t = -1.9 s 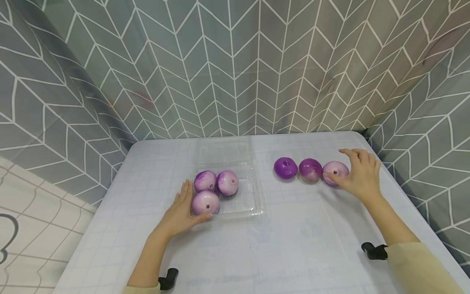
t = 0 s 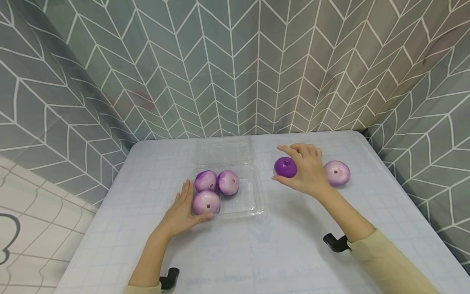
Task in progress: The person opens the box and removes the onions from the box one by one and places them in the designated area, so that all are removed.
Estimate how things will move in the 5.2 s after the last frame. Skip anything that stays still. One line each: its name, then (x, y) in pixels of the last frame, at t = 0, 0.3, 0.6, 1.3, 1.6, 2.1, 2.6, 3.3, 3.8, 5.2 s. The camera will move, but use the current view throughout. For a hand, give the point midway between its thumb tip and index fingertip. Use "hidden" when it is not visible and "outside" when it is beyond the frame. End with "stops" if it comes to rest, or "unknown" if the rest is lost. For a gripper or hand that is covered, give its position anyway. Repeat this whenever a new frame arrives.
right hand: (276, 164) (266, 166) (254, 170) (238, 177) (231, 180) (224, 183) (223, 183) (225, 188) (226, 192) (232, 184)

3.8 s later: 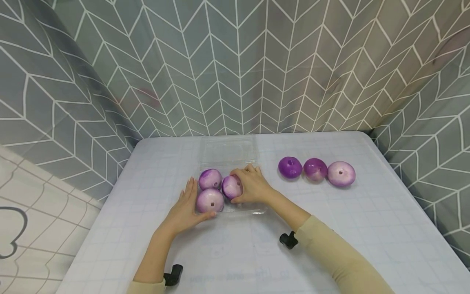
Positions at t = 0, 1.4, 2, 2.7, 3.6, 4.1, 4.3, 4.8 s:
pale purple onion: (233, 187) (240, 180) (247, 178) (257, 176) (278, 176) (293, 175) (299, 175) (302, 179)
right hand: (230, 190) (236, 183) (243, 180) (254, 177) (275, 178) (290, 177) (295, 177) (299, 181)

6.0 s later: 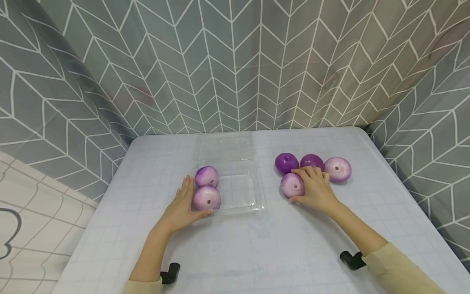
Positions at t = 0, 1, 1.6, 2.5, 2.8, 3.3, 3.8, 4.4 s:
right hand: (291, 187) (282, 180) (266, 179) (242, 180) (233, 180) (222, 182) (215, 186) (209, 195)

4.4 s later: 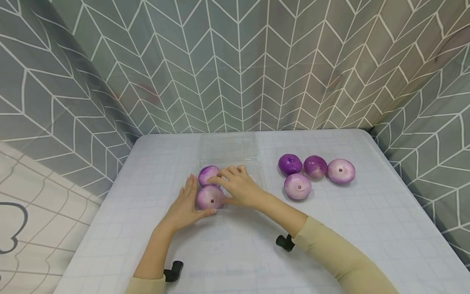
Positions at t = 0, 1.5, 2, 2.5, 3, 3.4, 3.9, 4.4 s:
large pale purple onion: (210, 198) (218, 199) (223, 190) (233, 179) (241, 177) (251, 175) (265, 174) (277, 174)
right hand: (213, 194) (215, 201) (219, 192) (230, 181) (237, 179) (248, 178) (263, 176) (276, 177)

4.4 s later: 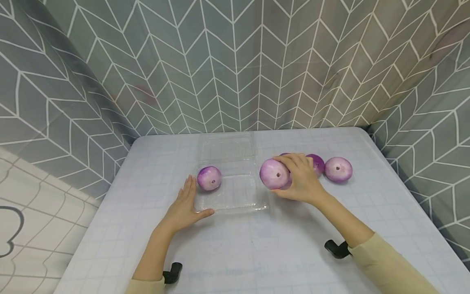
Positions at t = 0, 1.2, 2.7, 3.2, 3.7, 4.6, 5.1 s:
large pale purple onion: (274, 173) (301, 174) (323, 180) (323, 183) stops
right hand: (273, 176) (299, 178) (323, 182) (324, 185) (321, 185) (303, 170) (282, 165)

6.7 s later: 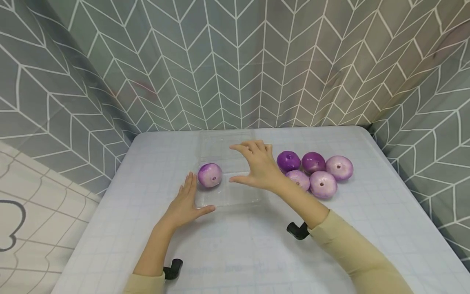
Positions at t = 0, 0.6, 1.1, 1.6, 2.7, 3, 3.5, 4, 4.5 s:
pale onion with dark purple patch: (210, 175) (210, 175) (210, 175) (210, 175) (224, 178) (223, 177) (226, 177) (234, 176) (246, 173)
right hand: (228, 164) (212, 167) (204, 171) (202, 176) (220, 181) (219, 180) (221, 180) (228, 178) (241, 175)

